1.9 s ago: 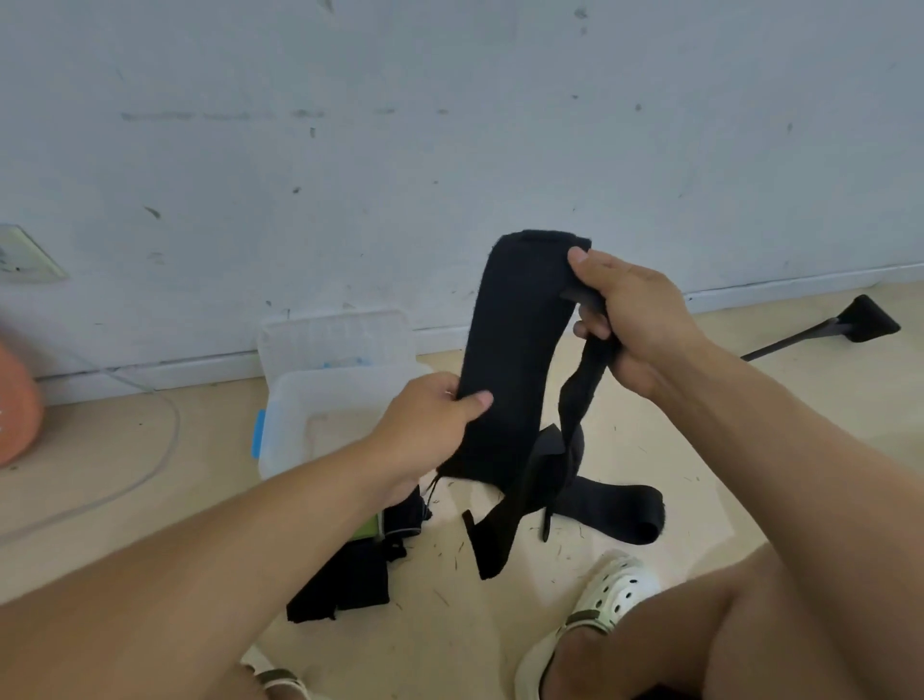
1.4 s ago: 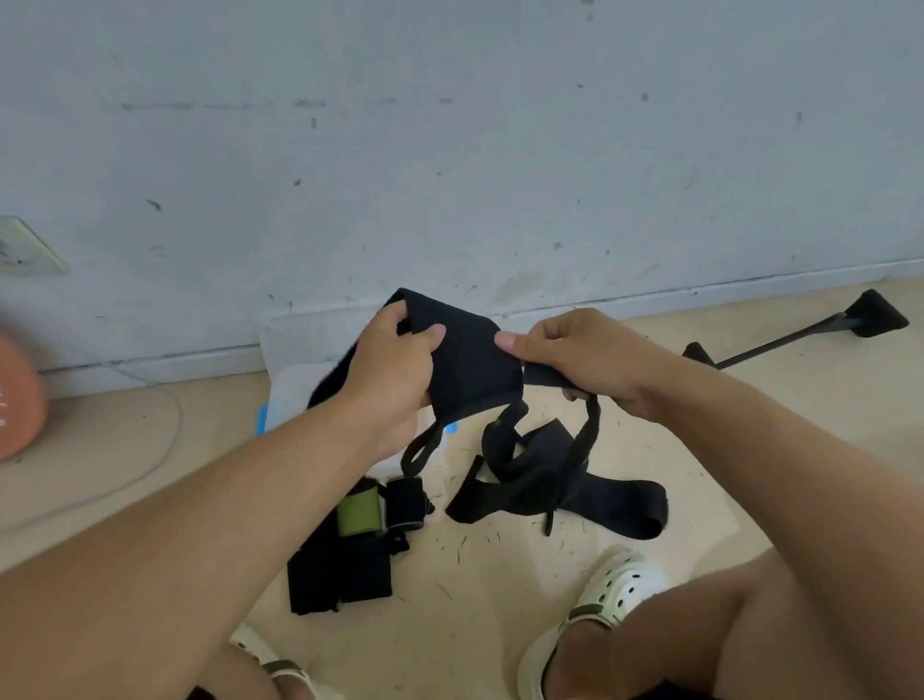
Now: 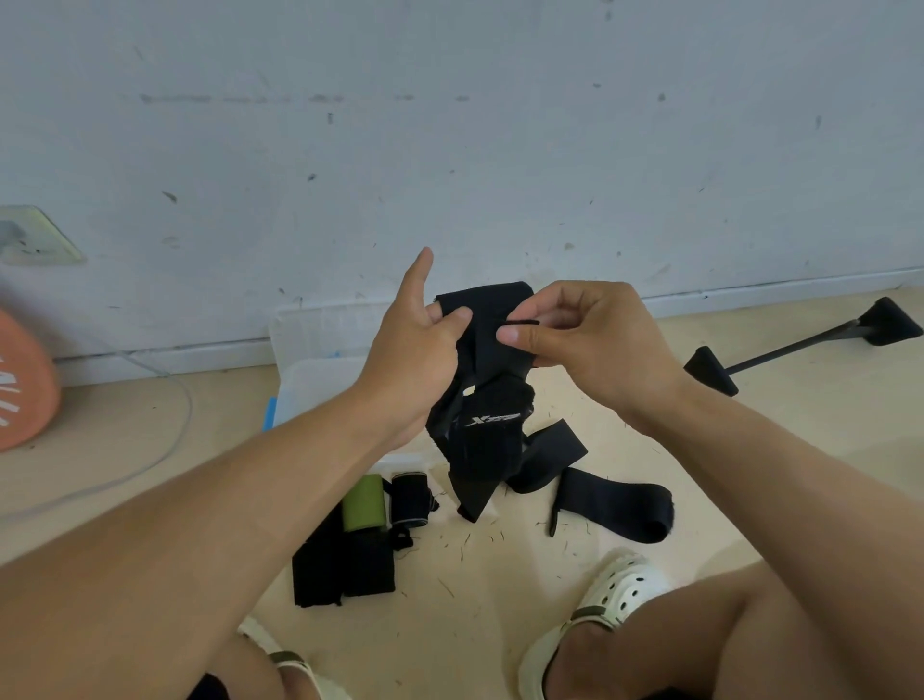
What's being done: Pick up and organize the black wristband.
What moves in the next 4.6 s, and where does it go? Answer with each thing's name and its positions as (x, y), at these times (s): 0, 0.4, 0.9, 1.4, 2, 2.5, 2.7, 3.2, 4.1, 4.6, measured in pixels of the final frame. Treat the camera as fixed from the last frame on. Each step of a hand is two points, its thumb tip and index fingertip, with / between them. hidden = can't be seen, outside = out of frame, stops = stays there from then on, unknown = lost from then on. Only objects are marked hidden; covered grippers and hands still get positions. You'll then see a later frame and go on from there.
black XTEP wrist wraps: (484, 361) (487, 363) (489, 365) (488, 370) (485, 372) (455, 415) (450, 451) (535, 408) (556, 451) (557, 426)
left hand: (467, 311)/(432, 248) (475, 312)/(440, 247) (463, 316)/(443, 254) (473, 301)/(445, 258) (489, 317)/(434, 256) (500, 314)/(453, 268) (532, 327)/(522, 298) (455, 310)/(456, 334) (531, 421)/(531, 335) (481, 388)/(471, 333)
right hand: (498, 331)/(512, 325) (499, 316)/(518, 314) (502, 312)/(519, 310) (503, 308)/(519, 312) (502, 334)/(518, 360) (525, 417)/(519, 403) (497, 431)/(465, 373) (619, 438)/(617, 433) (572, 444)/(554, 419) (633, 451)/(616, 432)

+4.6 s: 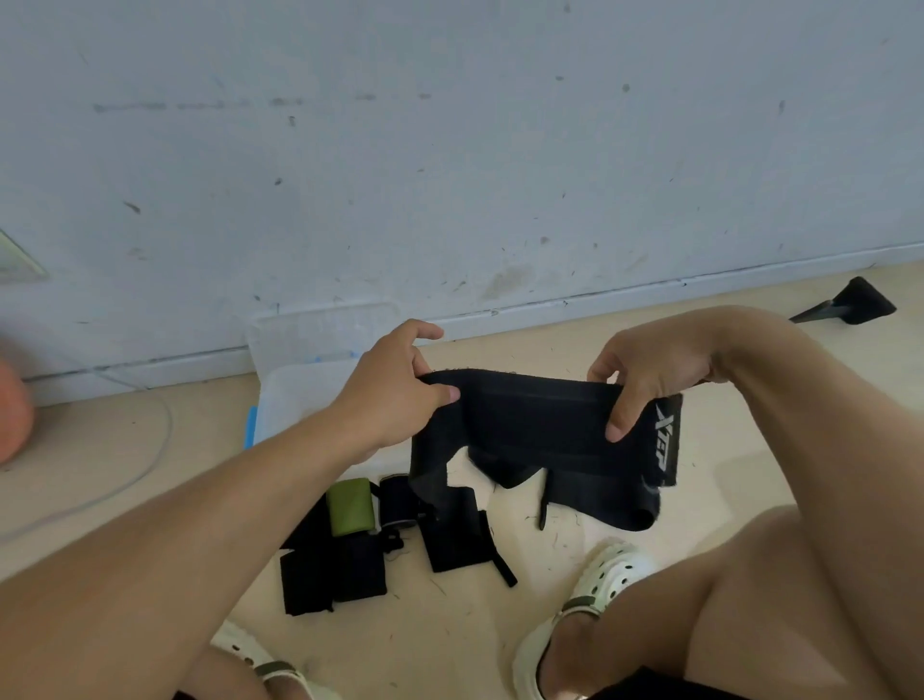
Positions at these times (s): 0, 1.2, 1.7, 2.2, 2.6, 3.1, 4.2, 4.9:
black XTEP wrist wraps: (531, 421) (489, 373) (482, 402) (489, 376) (473, 360) (466, 374) (470, 362) (463, 360)
left hand: (455, 387)/(443, 333) (463, 310)/(490, 341) (470, 338)/(492, 362) (482, 335)/(487, 352) (443, 303)/(457, 313) (431, 300)/(469, 322) (461, 330)/(471, 311) (454, 322)/(450, 304)
right hand: (606, 442)/(590, 424) (464, 364)/(465, 301) (456, 389)/(446, 330) (465, 357)/(461, 297) (481, 332)/(482, 304) (459, 340)/(466, 323) (477, 327)/(473, 304) (477, 328)/(466, 306)

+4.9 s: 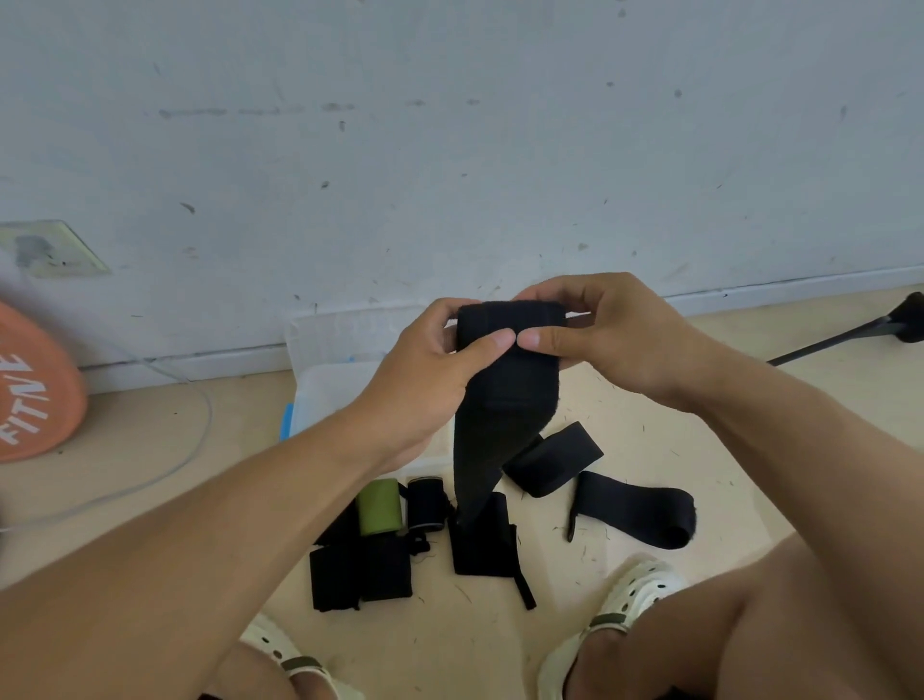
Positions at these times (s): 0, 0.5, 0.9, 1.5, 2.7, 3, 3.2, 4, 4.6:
black XTEP wrist wraps: (510, 368) (502, 368) (491, 347) (484, 362) (479, 371) (486, 365) (480, 365) stops
left hand: (503, 329)/(498, 310) (479, 294)/(507, 313) (473, 304)/(481, 295) (477, 316)/(466, 299) (480, 337)/(465, 309) (471, 289)/(495, 312) (469, 308)/(490, 314) (484, 329)/(468, 297) (477, 304)/(480, 306)
right hand: (526, 336)/(515, 314) (514, 336)/(506, 293) (529, 301)/(499, 291) (507, 335)/(509, 304) (495, 333)/(469, 331) (504, 340)/(501, 300) (501, 348)/(491, 303) (501, 337)/(497, 291) (508, 349)/(514, 313)

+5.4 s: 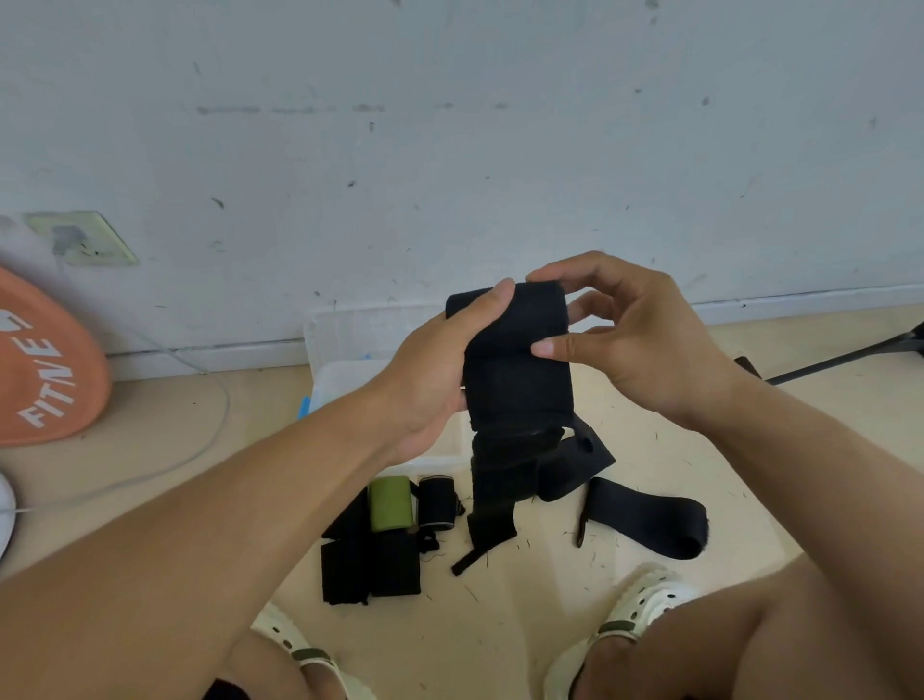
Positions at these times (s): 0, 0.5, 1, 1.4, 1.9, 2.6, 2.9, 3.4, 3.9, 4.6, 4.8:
black XTEP wrist wraps: (515, 354) (508, 355) (505, 353) (503, 349) (514, 322) (515, 332) (519, 317) (509, 343) (506, 333) (487, 327) (494, 320)
left hand: (511, 291)/(532, 309) (514, 335)/(497, 304) (525, 330)/(504, 288) (515, 325)/(498, 300) (536, 322)/(529, 304) (531, 375)/(510, 289) (542, 357)/(515, 301) (499, 306)/(526, 310) (513, 361)/(507, 297) (514, 309)/(494, 293) (523, 326)/(501, 297)
right hand: (536, 351)/(533, 285) (553, 300)/(524, 304) (539, 336)/(527, 302) (533, 351)/(526, 309) (538, 339)/(536, 288) (542, 364)/(516, 285) (549, 340)/(538, 264) (521, 366)/(518, 304) (539, 335)/(517, 289) (522, 343)/(513, 270) (523, 352)/(516, 295)

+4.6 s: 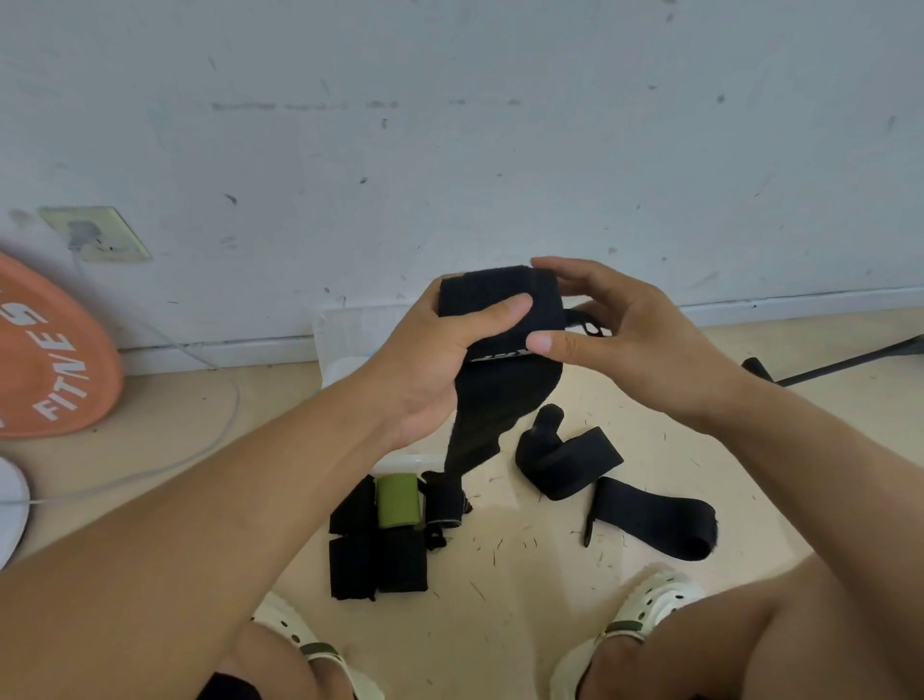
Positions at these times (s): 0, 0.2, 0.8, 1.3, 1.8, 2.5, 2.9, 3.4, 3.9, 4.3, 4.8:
black XTEP wrist wraps: (502, 325) (508, 317) (517, 321) (516, 338) (510, 335) (508, 342) (506, 337) (512, 337) (519, 329) (520, 325) (511, 337)
left hand: (531, 306)/(509, 291) (540, 323)/(515, 295) (540, 326)/(516, 288) (526, 293)/(513, 288) (524, 303)/(508, 288) (524, 309)/(507, 289) (517, 302)/(504, 285) (520, 303)/(499, 278) (518, 301)/(498, 290) (524, 335)/(497, 288) (505, 293)/(502, 318)
right hand: (538, 341)/(529, 268) (539, 350)/(532, 293) (556, 332)/(528, 297) (548, 345)/(537, 267) (545, 336)/(538, 280) (542, 322)/(520, 293) (537, 336)/(527, 282) (541, 337)/(534, 276) (543, 341)/(541, 282) (548, 300)/(526, 296) (511, 345)/(526, 281)

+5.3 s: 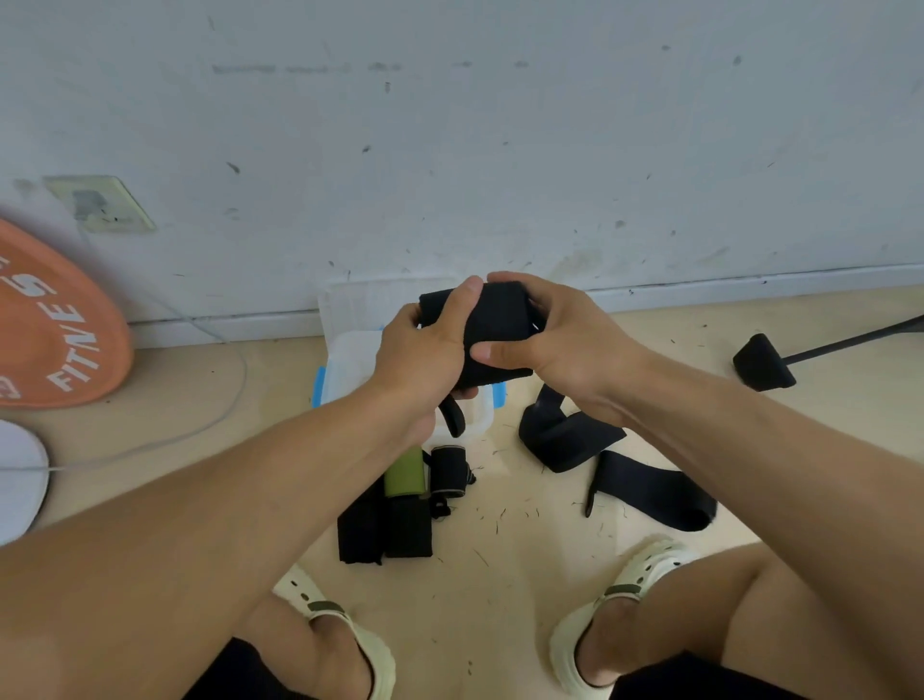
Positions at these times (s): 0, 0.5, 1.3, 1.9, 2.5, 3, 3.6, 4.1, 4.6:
black XTEP wrist wraps: (487, 329) (481, 350) (459, 551) (448, 528) (455, 534) stops
black wrist wraps with yellow lettering: (572, 440) (572, 440) (572, 440) (572, 440) (572, 440) (582, 429) (632, 459) (613, 443) (534, 417)
left hand: (470, 275)/(461, 308) (474, 289)/(464, 332) (408, 474)/(405, 433) (439, 459)/(428, 427) (484, 445)/(477, 408) (508, 450)/(505, 410) (528, 469)/(525, 430) (514, 464)/(515, 425) (492, 425)/(480, 349)
right hand: (474, 356)/(489, 285) (492, 331)/(484, 329) (449, 548)/(474, 536) (450, 521)/(466, 509) (495, 477)/(506, 477) (561, 470)/(552, 442) (602, 503)/(613, 480) (606, 474)/(607, 458) (574, 404)/(549, 376)

